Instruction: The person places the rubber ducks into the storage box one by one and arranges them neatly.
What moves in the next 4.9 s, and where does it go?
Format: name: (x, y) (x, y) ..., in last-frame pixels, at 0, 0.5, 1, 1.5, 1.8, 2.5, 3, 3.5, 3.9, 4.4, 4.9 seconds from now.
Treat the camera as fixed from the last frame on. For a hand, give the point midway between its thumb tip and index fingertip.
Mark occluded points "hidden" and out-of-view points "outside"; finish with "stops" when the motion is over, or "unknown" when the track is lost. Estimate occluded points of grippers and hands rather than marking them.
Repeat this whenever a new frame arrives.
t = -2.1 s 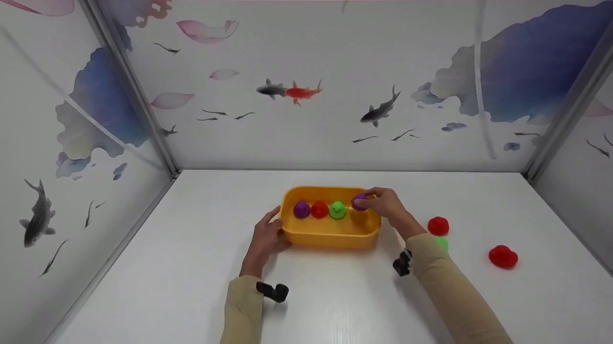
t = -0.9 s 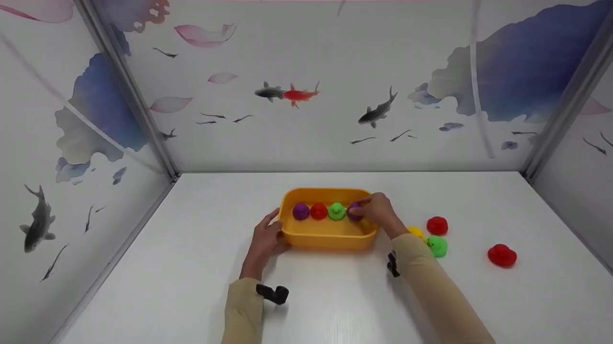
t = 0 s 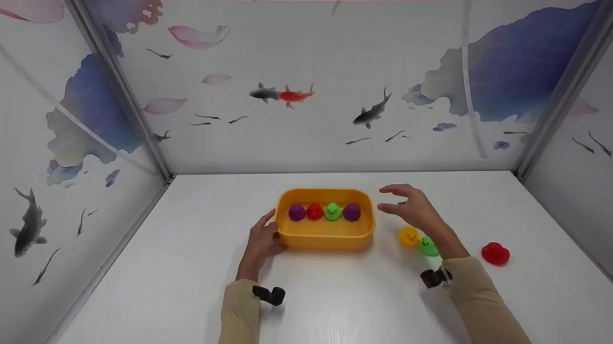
red rubber duck: (431, 225) (431, 225) (431, 225) (431, 225) (432, 226) (432, 225) (430, 215) (423, 206) (404, 206) (384, 208) (360, 202)
right hand: (382, 200) (407, 195) (430, 197) (433, 214) (434, 216) (435, 222) (433, 212) (426, 202) (407, 203) (390, 207) (367, 202)

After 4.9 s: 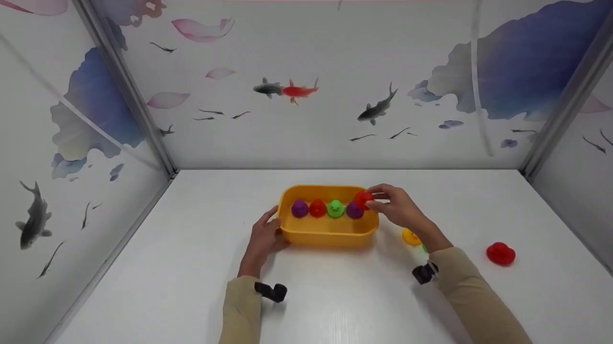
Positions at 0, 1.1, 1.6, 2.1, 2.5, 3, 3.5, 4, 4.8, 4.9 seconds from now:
red rubber duck: (364, 200) (317, 214) (305, 217) (299, 222) stops
right hand: (371, 200) (320, 214) (308, 215) (303, 221) (300, 223) (305, 221) (324, 230) (349, 225) (401, 212) (403, 214)

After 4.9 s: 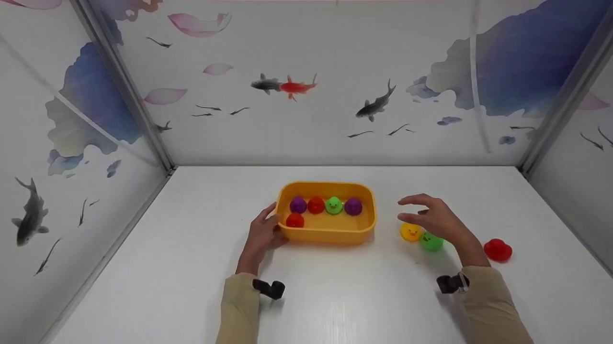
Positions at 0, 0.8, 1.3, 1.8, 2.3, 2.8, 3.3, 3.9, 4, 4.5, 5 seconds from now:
yellow rubber duck: (410, 231) (410, 231) (409, 231) (409, 227) (404, 215) (393, 205) (373, 207) (349, 201) (345, 201) (326, 203) (318, 215)
right hand: (401, 211) (413, 224) (413, 228) (412, 223) (408, 213) (398, 205) (377, 206) (353, 201) (349, 200) (331, 203) (323, 214)

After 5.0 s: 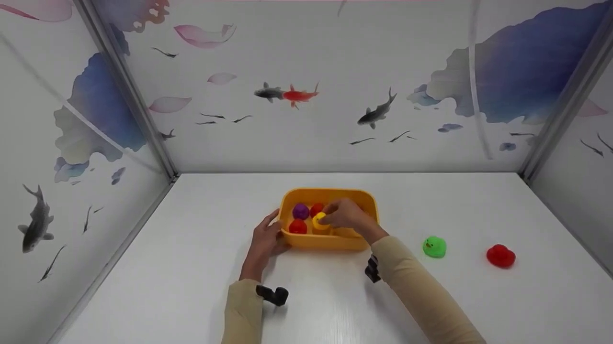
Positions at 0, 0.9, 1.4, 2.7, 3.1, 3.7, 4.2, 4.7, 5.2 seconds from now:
right hand: (325, 220) (322, 224) (334, 218) (403, 228) (424, 228) (434, 236) (433, 243) stops

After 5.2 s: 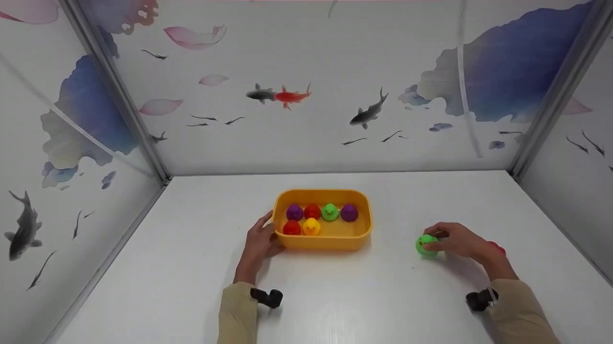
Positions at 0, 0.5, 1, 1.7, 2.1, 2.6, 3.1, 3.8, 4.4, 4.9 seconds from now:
green rubber duck: (427, 245) (423, 238) (416, 225) (403, 225) (389, 224) (365, 215) (347, 211) (333, 217) (331, 227) (330, 228)
right hand: (425, 242) (424, 234) (419, 223) (406, 223) (392, 223) (370, 216) (352, 211) (337, 214) (335, 224) (334, 224)

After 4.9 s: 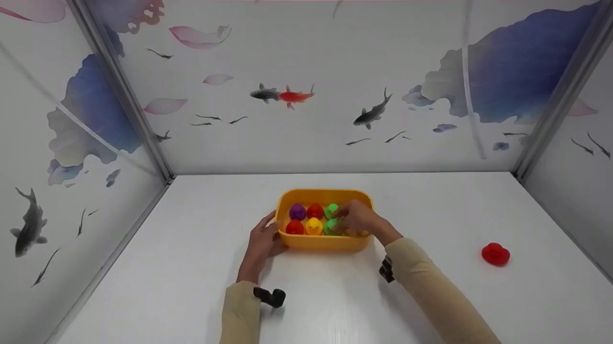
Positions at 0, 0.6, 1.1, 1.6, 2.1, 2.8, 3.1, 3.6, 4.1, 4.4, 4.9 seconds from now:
red rubber duck: (495, 253) (495, 253) (495, 253) (495, 253) (495, 253) (495, 253) (495, 253) (496, 254) (496, 253) (493, 246) (474, 227)
right hand: (336, 224) (358, 219) (399, 212) (430, 209) (471, 212) (492, 233) (490, 242) (489, 247) (491, 249) (488, 244) (473, 224)

